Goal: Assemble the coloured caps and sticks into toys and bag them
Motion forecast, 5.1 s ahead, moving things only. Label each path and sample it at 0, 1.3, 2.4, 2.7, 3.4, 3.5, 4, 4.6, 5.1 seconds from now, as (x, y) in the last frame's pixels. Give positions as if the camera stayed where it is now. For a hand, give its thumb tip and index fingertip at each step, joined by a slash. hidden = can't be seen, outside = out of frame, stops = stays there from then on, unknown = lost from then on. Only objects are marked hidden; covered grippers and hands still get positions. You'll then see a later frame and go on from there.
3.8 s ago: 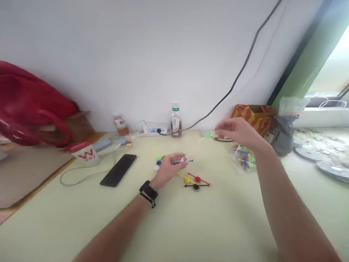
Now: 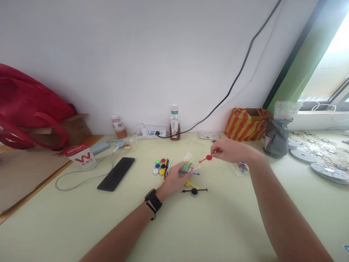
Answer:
red cap-and-stick toy: (209, 157) (194, 149) (189, 168) (189, 169) (187, 171) (188, 170) (191, 169) (191, 168) hidden
yellow cap-and-stick toy: (188, 183) (188, 183) (188, 183) (188, 183) (188, 184) (189, 184) (196, 192) (206, 151) (187, 151)
black cap-and-stick toy: (195, 191) (195, 191) (195, 191) (195, 191) (191, 188) (192, 190) (201, 193) (211, 145) (186, 143)
left hand: (194, 172)/(194, 167) (190, 175)/(191, 170) (188, 173)/(187, 165) (189, 175)/(187, 165) (193, 176)/(188, 173) (193, 177)/(189, 171) stops
right hand: (215, 155)/(214, 160) (200, 144)/(199, 146) unknown

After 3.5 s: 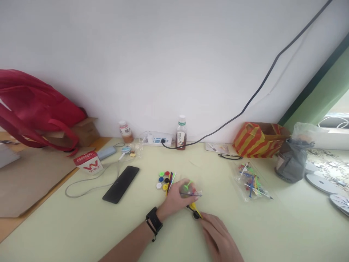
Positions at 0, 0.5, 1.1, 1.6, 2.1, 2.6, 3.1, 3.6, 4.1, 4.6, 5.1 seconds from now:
small clear zip bag: (191, 187) (193, 188) (193, 187) (192, 185) (192, 186) (193, 189) (192, 188) (192, 191) (190, 192) (193, 195) (192, 195)
yellow cap-and-stick toy: (194, 207) (201, 217) (215, 179) (195, 176) (195, 185) (195, 190) hidden hidden hidden hidden hidden
black cap-and-stick toy: (196, 215) (206, 220) (222, 175) (194, 169) (202, 173) (199, 189) (197, 189) (197, 192) hidden hidden hidden
right hand: (207, 231)/(197, 221) (217, 228)/(210, 226) (235, 186)/(229, 181) (205, 167)/(201, 173) (211, 171)/(209, 173) (205, 175)/(205, 176) (230, 198)/(230, 205) unknown

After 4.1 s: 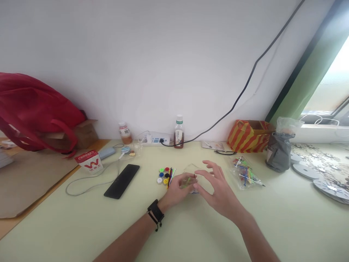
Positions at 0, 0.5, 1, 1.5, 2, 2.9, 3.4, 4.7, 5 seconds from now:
small clear zip bag: (190, 182) (192, 183) (192, 183) (190, 182) (188, 182) (190, 184) (191, 188) (192, 195) (195, 206)
green cap-and-stick toy: (185, 183) hidden hidden hidden hidden hidden (186, 190) (184, 200) (187, 208)
red cap-and-stick toy: hidden hidden hidden hidden hidden hidden hidden (197, 201) (200, 211)
yellow cap-and-stick toy: hidden hidden hidden hidden hidden hidden (191, 190) (189, 198) (193, 206)
black cap-and-stick toy: hidden hidden hidden (195, 178) hidden hidden (193, 188) (194, 194) (198, 203)
blue cap-and-stick toy: hidden hidden hidden hidden hidden hidden (192, 196) (193, 210) (195, 220)
left hand: (197, 185)/(198, 178) (199, 186)/(200, 179) (198, 186)/(198, 183) (196, 183)/(197, 182) (196, 185)/(197, 181) (191, 176)/(198, 173) (191, 176)/(189, 182) (189, 175)/(187, 174) (194, 180)/(193, 181)
right hand: (200, 185)/(196, 176) (202, 174)/(201, 181) (203, 177)/(196, 179) (200, 167)/(200, 174) (199, 177)/(196, 181) (196, 175)/(197, 179) (198, 178)/(199, 181) (199, 176)/(198, 172) (198, 179)/(198, 176)

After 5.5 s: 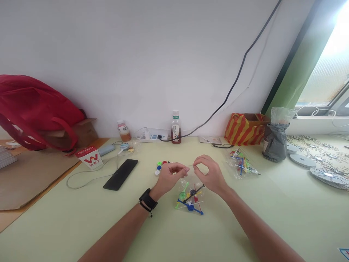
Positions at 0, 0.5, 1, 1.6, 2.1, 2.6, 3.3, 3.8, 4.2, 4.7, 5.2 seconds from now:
small clear zip bag: (189, 194) (187, 186) (188, 185) (187, 184) (187, 184) (186, 182) (187, 185) (186, 184) (185, 184) (185, 184) (187, 179)
green cap-and-stick toy: (182, 196) (179, 190) (181, 191) (180, 189) (180, 188) (179, 186) (180, 189) (179, 187) (178, 187) (177, 186) (180, 183)
red cap-and-stick toy: (195, 199) (192, 191) (193, 191) hidden hidden (190, 185) (191, 188) (190, 189) (190, 188) (189, 187) (192, 182)
yellow cap-and-stick toy: (188, 196) (185, 189) (187, 189) (185, 186) (185, 185) (184, 184) (185, 186) (184, 185) (183, 185) (182, 184) hidden
black cap-and-stick toy: (193, 192) (189, 185) (190, 185) (189, 183) (189, 183) (188, 181) (189, 183) (189, 183) (187, 182) (187, 182) (189, 178)
blue cap-and-stick toy: (191, 207) (188, 199) (190, 199) (188, 196) (188, 195) (187, 193) (188, 197) (187, 196) (186, 195) (184, 195) (188, 189)
left hand: (189, 170)/(189, 171) (184, 164)/(183, 167) (184, 168)/(184, 165) (181, 165)/(182, 166) (185, 167)/(185, 166) (184, 167)/(184, 167) (185, 169)/(185, 170) (183, 169)/(183, 169) (182, 168)/(182, 168) (181, 169)/(182, 168) (179, 167)/(181, 166)
right hand: (196, 168)/(196, 168) (198, 163)/(197, 159) (194, 167)/(194, 163) (199, 164)/(195, 165) (192, 167)/(192, 165) (193, 167)/(192, 166) (192, 168)/(190, 169) (193, 169)/(191, 170) (193, 171)/(190, 167) (193, 170)/(191, 168) (197, 166)/(193, 165)

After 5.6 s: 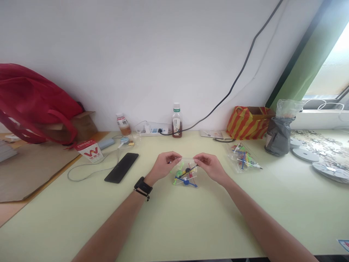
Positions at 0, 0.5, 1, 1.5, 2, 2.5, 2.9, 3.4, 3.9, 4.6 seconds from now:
small clear zip bag: (186, 173) (187, 171) (186, 173) (187, 173) (187, 173) (186, 174) (188, 175) (188, 177) (189, 173) (212, 150)
left hand: (182, 160)/(183, 158) (180, 159)/(181, 159) (184, 162)/(184, 159) (182, 160)/(182, 163) (184, 162)/(184, 162) (183, 163)/(184, 162) (186, 165)/(187, 161) (187, 166)/(185, 169) (184, 164)/(179, 167) (168, 152)/(166, 151)
right hand: (194, 160)/(193, 160) (197, 159)/(194, 158) (193, 161)/(191, 161) (194, 162)/(193, 163) (193, 162)/(192, 163) (197, 163)/(193, 163) (193, 164)/(191, 165) (193, 167)/(193, 169) (197, 165)/(197, 168) (210, 155)/(206, 156)

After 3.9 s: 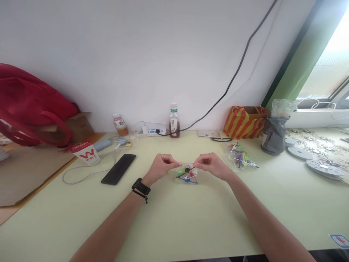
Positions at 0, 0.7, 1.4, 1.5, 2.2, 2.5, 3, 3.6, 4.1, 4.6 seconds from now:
small clear zip bag: (187, 173) (209, 150) (213, 148) stops
green cap: hidden (158, 157) (171, 161) (175, 163) stops
red cap: hidden hidden (175, 160) (179, 160) stops
black cap: hidden hidden (173, 165) (178, 167) (184, 164) stops
white cap: hidden hidden (167, 171) (170, 174) (180, 169) (180, 169) (182, 170) (180, 169) hidden hidden
yellow cap: hidden (162, 169) (171, 170) (176, 173) (188, 170) stops
bunch of coloured sticks: hidden (167, 165) (177, 168) (183, 170) (190, 168) (189, 168) (189, 167) (190, 168) (190, 164) (190, 165)
left hand: (182, 164)/(177, 168) (166, 153)/(164, 152) (173, 156)/(180, 154) (175, 158)/(183, 154) (181, 171)/(183, 164) (176, 174)/(183, 167) (181, 174)/(184, 168) (182, 169)/(184, 171) (189, 177)/(193, 176) (187, 180)/(186, 185)
right hand: (194, 166)/(195, 168) (207, 155)/(203, 156) (191, 171)/(187, 159) (188, 174)/(183, 161) (194, 166)/(188, 165) (196, 167)/(193, 166) (195, 167)/(190, 166) (196, 164)/(192, 164) (198, 163)/(194, 166) (200, 168)/(199, 170)

